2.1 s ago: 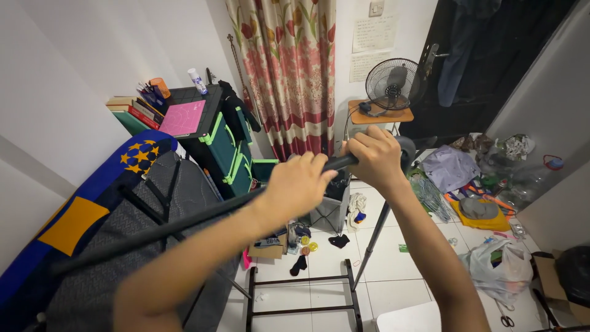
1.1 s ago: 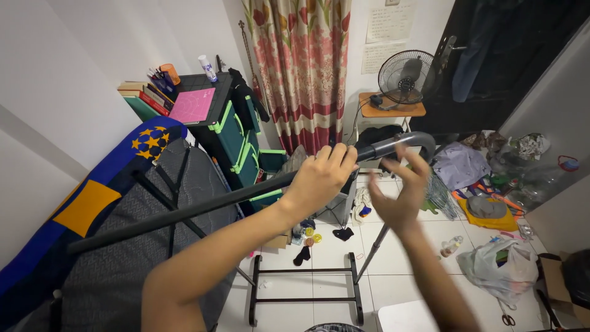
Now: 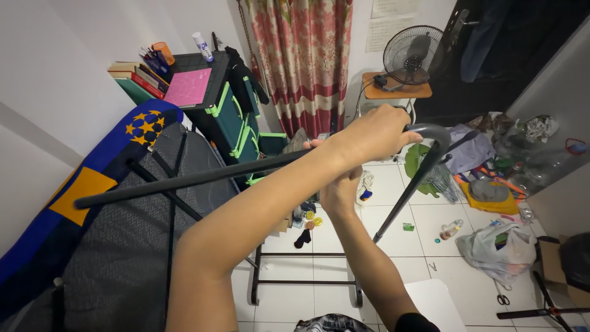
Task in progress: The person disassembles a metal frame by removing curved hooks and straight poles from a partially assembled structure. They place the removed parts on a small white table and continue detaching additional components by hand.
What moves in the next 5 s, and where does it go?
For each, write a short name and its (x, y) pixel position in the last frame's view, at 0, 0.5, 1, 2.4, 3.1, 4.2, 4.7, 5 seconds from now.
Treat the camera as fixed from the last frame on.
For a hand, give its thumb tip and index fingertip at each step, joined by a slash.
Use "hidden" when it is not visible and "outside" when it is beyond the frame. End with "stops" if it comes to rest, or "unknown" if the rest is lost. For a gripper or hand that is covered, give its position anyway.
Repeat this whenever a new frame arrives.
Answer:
straight black metal pole: (238, 170) (231, 169) (229, 176) (231, 182) (226, 185) (223, 179) (216, 181) (300, 171)
left hand: (423, 140)/(403, 133) (354, 157)/(342, 138) (359, 166)/(348, 143) (369, 152)/(359, 132) (340, 168)/(335, 141) (343, 160)/(335, 143) (339, 162)/(328, 150) (309, 156)/(311, 166)
right hand: (332, 158)/(326, 146) (405, 133)/(388, 125) (425, 124)/(405, 129) (348, 158)/(355, 130) (370, 157)/(359, 134) (409, 143)/(393, 132) (400, 147)/(386, 132) (412, 147)/(398, 131)

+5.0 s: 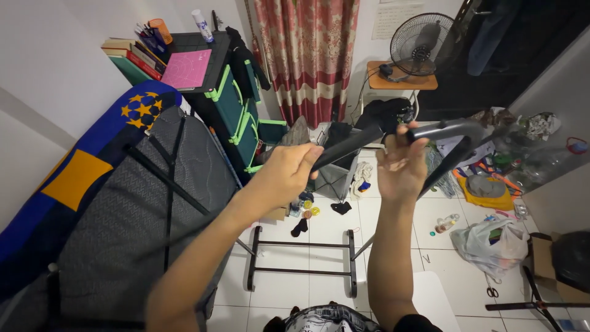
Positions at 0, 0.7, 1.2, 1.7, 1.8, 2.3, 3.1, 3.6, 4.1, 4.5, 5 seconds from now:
straight black metal pole: (309, 164) (323, 223) (350, 242) (355, 309) (357, 330) outside outside outside outside outside outside
curved dark tube with hook: (471, 129) (432, 128) stops
left hand: (320, 149)/(320, 158) (301, 176)/(318, 177) (341, 250)/(344, 245) outside/(354, 331) outside outside outside outside outside outside outside
right hand: (428, 143)/(413, 125) (332, 264)/(332, 245) (344, 297)/(352, 286) outside outside outside outside outside outside outside outside

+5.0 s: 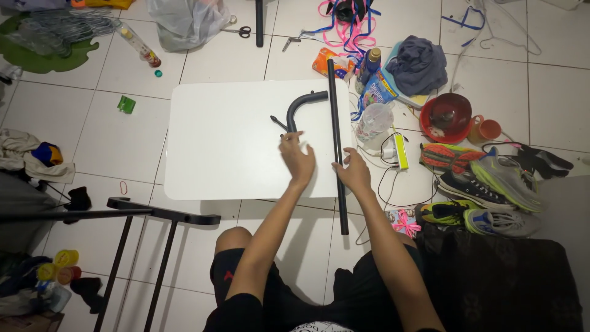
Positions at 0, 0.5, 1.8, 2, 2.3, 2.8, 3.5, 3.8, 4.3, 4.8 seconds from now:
curved dark tube with hook: (295, 103) (294, 99) (309, 130) stops
left hand: (309, 147)/(304, 135) (295, 137)/(290, 124) (327, 168)/(327, 155) (327, 167)/(326, 154) (307, 148)/(303, 135) (311, 166)/(308, 155) (285, 268)/(280, 246) outside outside outside
right hand: (333, 167)/(346, 151) (334, 168)/(346, 152) (334, 161)/(348, 144) (334, 161)/(347, 145) (333, 162)/(346, 146) (332, 163)/(344, 146) (341, 292)/(347, 252) outside outside unknown

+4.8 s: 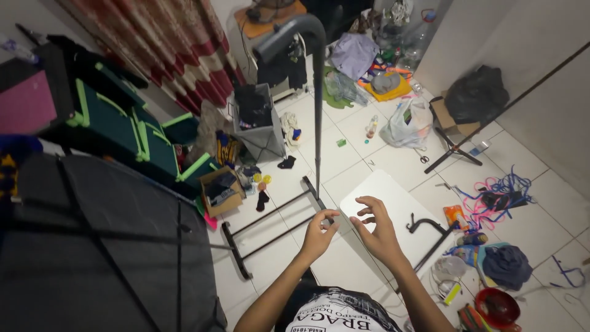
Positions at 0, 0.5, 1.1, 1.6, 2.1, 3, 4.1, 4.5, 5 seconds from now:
curved dark tube with hook: (310, 25) (310, 25) (321, 17) (322, 22) (334, 7) outside (317, 24) (317, 15) (330, 8)
left hand: (339, 224)/(339, 214) (320, 174)/(321, 165) (340, 96)/(330, 74) (350, 90)/(346, 65) (346, 81)/(347, 76) (334, 84)/(343, 82) (352, 91)/(349, 91) (339, 76)/(343, 79) (351, 82)/(346, 77)
right hand: (352, 220)/(357, 200) (332, 165)/(340, 146) (321, 68)/(351, 37) (325, 43)/(337, 44) (317, 52)/(330, 33) (290, 63)/(331, 37) (325, 58)/(343, 53) (321, 55)/(351, 28) (326, 52)/(322, 29)

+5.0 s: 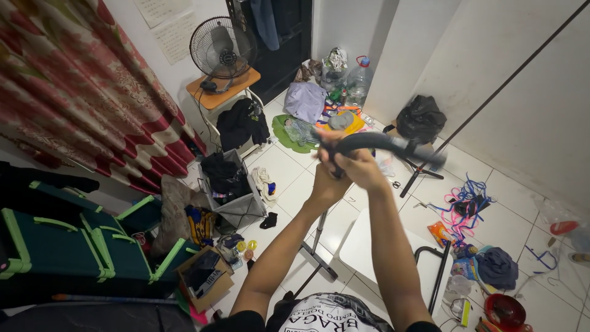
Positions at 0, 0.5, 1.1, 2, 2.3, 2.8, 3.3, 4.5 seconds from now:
curved dark tube with hook: (360, 141) (358, 138) (343, 113) (346, 130) (348, 130) (346, 141) (348, 144) (357, 108)
left hand: (356, 167)/(348, 161) (334, 160)/(346, 155) (352, 162)/(342, 158) (361, 176)/(356, 140) (347, 169)/(354, 136) (371, 138)/(368, 141) (351, 157)/(370, 119) (343, 173)/(347, 165)
right hand: (337, 157)/(322, 129) (309, 163)/(338, 144) (329, 155)/(341, 132) (338, 155)/(387, 118) (346, 164)/(379, 128) (338, 155)/(340, 144) (327, 165)/(334, 153) (376, 144)/(342, 141)

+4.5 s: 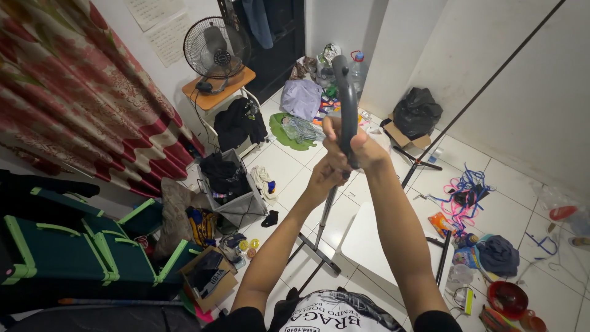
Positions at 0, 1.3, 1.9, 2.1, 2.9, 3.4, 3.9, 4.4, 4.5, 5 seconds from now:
curved dark tube with hook: (348, 106) (354, 129) (383, 127) (390, 122) (392, 124) (402, 101) (414, 191) (411, 259) (406, 261) (410, 288)
left hand: (339, 170)/(343, 163) (351, 164)/(353, 157) (371, 165)/(358, 137) (378, 161)/(365, 145) (363, 166)/(371, 156) (347, 171)/(352, 148) (360, 239)/(360, 228) (371, 282)/(373, 268) (373, 286)/(373, 272) (383, 311)/(384, 310)
right hand: (368, 140)/(336, 139) (340, 155)/(376, 121) (344, 152)/(345, 137) (362, 160)/(350, 147) (343, 140)/(368, 136) (371, 164)/(384, 151) (377, 221)/(389, 213) (383, 278)/(395, 267) (382, 282)/(395, 270) outside/(414, 317)

